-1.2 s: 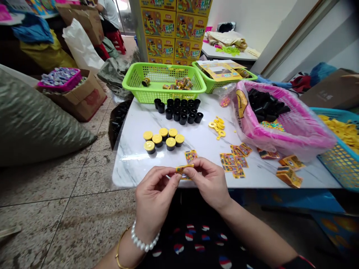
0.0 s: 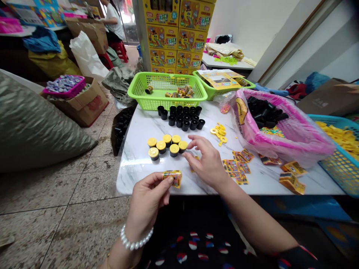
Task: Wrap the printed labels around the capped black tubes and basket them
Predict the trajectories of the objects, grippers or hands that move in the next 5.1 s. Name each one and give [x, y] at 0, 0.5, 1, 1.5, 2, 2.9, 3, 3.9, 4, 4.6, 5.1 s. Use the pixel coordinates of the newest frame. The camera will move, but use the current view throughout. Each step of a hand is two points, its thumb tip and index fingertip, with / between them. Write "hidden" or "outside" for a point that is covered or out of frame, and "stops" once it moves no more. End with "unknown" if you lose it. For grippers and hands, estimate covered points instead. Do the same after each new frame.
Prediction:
yellow printed sleeve label: [173, 178] [171, 172] [174, 171] [178, 171] [178, 172] [187, 173] [185, 174] [185, 183] [187, 184] [189, 181] [189, 185]
black tube with yellow cap: [182, 147] [194, 155] [187, 168] [191, 170] [194, 170] [200, 170] [199, 172] [192, 182] [193, 184] [191, 182] [191, 187]
left hand: [175, 179]/[173, 180] [170, 172]/[169, 175] [174, 170]/[175, 170] [178, 171]/[179, 174] [179, 170]/[178, 174] [187, 174]/[186, 176] [187, 174]/[186, 176] [196, 187]/[192, 177] [198, 188]/[194, 178] [197, 187]/[194, 175] [196, 192]/[196, 181]
right hand: [186, 155]/[186, 153] [195, 158]/[193, 143] [191, 170]/[189, 162] [191, 178]/[194, 166] [194, 175]/[196, 166] [199, 178]/[205, 164] [200, 180]/[204, 165] [203, 186]/[199, 176] [204, 188]/[199, 176] [201, 189]/[200, 178] [198, 184]/[198, 187]

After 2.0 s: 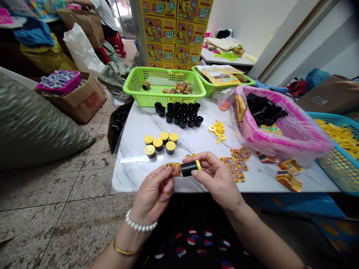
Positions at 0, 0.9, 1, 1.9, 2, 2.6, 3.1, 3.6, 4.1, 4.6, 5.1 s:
yellow printed sleeve label: [174, 170] [183, 171] [182, 172] [181, 181] [183, 182] [185, 179] [185, 183] [188, 180] [187, 187] [187, 188] [189, 83]
black tube with yellow cap: [191, 168] [197, 168] [196, 169] [189, 179] [191, 181] [188, 179] [188, 183] [190, 181] [187, 188] [187, 189] [189, 83]
left hand: [176, 168]/[175, 171] [183, 172]/[183, 174] [183, 171]/[183, 174] [193, 185]/[189, 175] [194, 186]/[190, 176] [193, 185]/[190, 173] [192, 190]/[193, 179] [193, 175]/[194, 181] [190, 174]/[190, 182] [186, 173]/[188, 181] [176, 189]/[178, 185]
right hand: [190, 173]/[192, 163] [195, 176]/[201, 162] [196, 178]/[200, 163] [199, 184]/[196, 174] [200, 186]/[196, 174] [197, 187]/[196, 176] [194, 182]/[195, 185] [198, 183]/[197, 178] [192, 189]/[193, 183] [186, 199]/[182, 178] [194, 87]/[187, 89]

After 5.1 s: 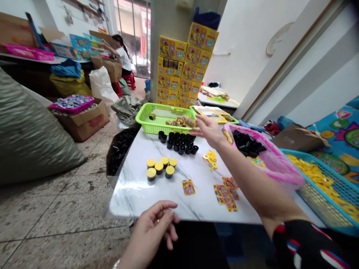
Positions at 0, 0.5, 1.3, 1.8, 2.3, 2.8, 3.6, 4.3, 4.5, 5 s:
yellow printed sleeve label: [188, 188] [188, 190] [187, 201] [182, 206] [171, 212] [162, 204] [171, 204] [171, 207] [174, 207] [175, 205]
black tube with yellow cap: [169, 172] [169, 172] [169, 172] [169, 172] [169, 172] [180, 184] [185, 201] [186, 204] [190, 203] [189, 200]
left hand: [176, 209]/[177, 209] [177, 205]/[175, 202] [184, 202]/[182, 202] [179, 206]/[178, 205] [173, 208]/[171, 212] [159, 205]/[157, 210] [172, 202]/[171, 206] [173, 202]/[173, 210] [175, 203]/[174, 208] [178, 202]/[175, 206]
right hand: [193, 125]/[188, 125] [192, 188]/[191, 189] [188, 199]/[192, 212] [185, 205]/[188, 218] [173, 190]/[180, 193] [181, 182]/[183, 174] [190, 195]/[189, 193] [188, 207]/[190, 195] [189, 208]/[192, 195] [191, 203]/[194, 193]

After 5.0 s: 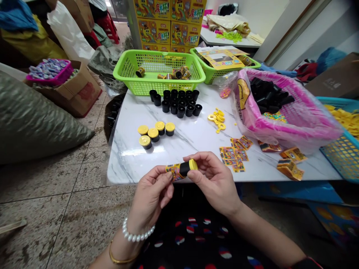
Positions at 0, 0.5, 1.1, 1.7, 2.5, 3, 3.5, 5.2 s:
yellow printed sleeve label: [174, 172] [178, 176] [184, 173] [179, 155] [181, 160] [182, 162] [176, 152] hidden
black tube with yellow cap: [188, 167] [187, 177] [188, 173] [181, 155] [183, 160] [184, 162] [174, 153] hidden
left hand: [174, 171]/[173, 174] [183, 185]/[179, 168] [189, 180]/[185, 167] [188, 159]/[185, 153] [184, 149]/[183, 157] [184, 153]/[184, 157] [166, 151]/[173, 151] [169, 171]/[167, 166]
right hand: [188, 173]/[192, 161] [192, 187]/[189, 173] [195, 182]/[194, 168] [187, 163]/[186, 149] [187, 160]/[186, 154] [182, 175]/[179, 152] [173, 161]/[172, 153] [215, 168]/[211, 155]

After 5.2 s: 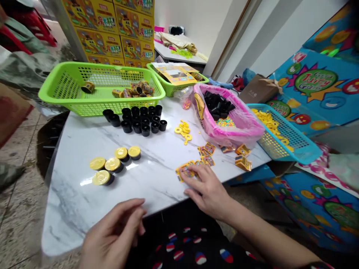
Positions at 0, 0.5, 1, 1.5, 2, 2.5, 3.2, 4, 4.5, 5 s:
black tube with yellow cap: [135, 153] [135, 153] [135, 153] [135, 153] [135, 153] [135, 153] [135, 153] [151, 203] [155, 206] [161, 202]
yellow printed sleeve label: hidden hidden [176, 187] [179, 193] [168, 213] [159, 211] [130, 229] [134, 220] [138, 219] [141, 215]
left hand: [139, 211]/[137, 203] [163, 200]/[159, 194] [169, 196]/[161, 189] [174, 215]/[173, 219] [163, 216]/[164, 226] [149, 235]/[152, 227] [126, 236]/[131, 226] [131, 219]/[130, 222] [133, 219]/[135, 222] [127, 226]/[126, 212]
right hand: [189, 185]/[183, 173] [192, 177]/[188, 169] [179, 189]/[177, 195] [183, 199]/[178, 196] [173, 218]/[167, 198] [160, 210]/[165, 219] [130, 170]/[132, 147] [153, 211]/[151, 199] [157, 217]/[159, 203] [161, 221]/[164, 200]

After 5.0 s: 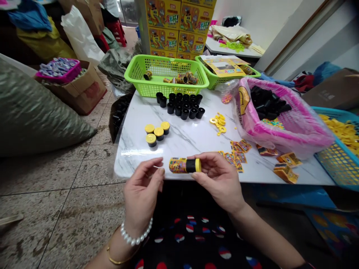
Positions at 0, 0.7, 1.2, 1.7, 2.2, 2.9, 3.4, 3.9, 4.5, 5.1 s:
black tube with yellow cap: [192, 165] [186, 173] [185, 175] [183, 173] [189, 118] hidden hidden hidden hidden hidden
yellow printed sleeve label: [178, 165] [179, 172] [182, 174] [181, 172] [188, 118] hidden hidden hidden hidden hidden
yellow printed sleeve label: hidden hidden hidden hidden [204, 157] [204, 157] [206, 156] [194, 164] [176, 166] [173, 170]
left hand: [167, 169]/[166, 162] [184, 178]/[182, 166] [188, 178]/[187, 169] [187, 170]/[188, 172] [168, 162]/[167, 163] [154, 156]/[146, 152] [177, 180]/[173, 183] [190, 170]/[186, 168] [172, 172]/[170, 176] [165, 170]/[165, 175]
right hand: [191, 175]/[196, 161] [193, 180]/[190, 169] [194, 176]/[191, 166] [190, 171]/[189, 166] [193, 119]/[193, 118] [208, 116]/[209, 117] [208, 156]/[206, 154] [195, 164]/[197, 157] [180, 164]/[189, 150] [179, 169]/[189, 150]

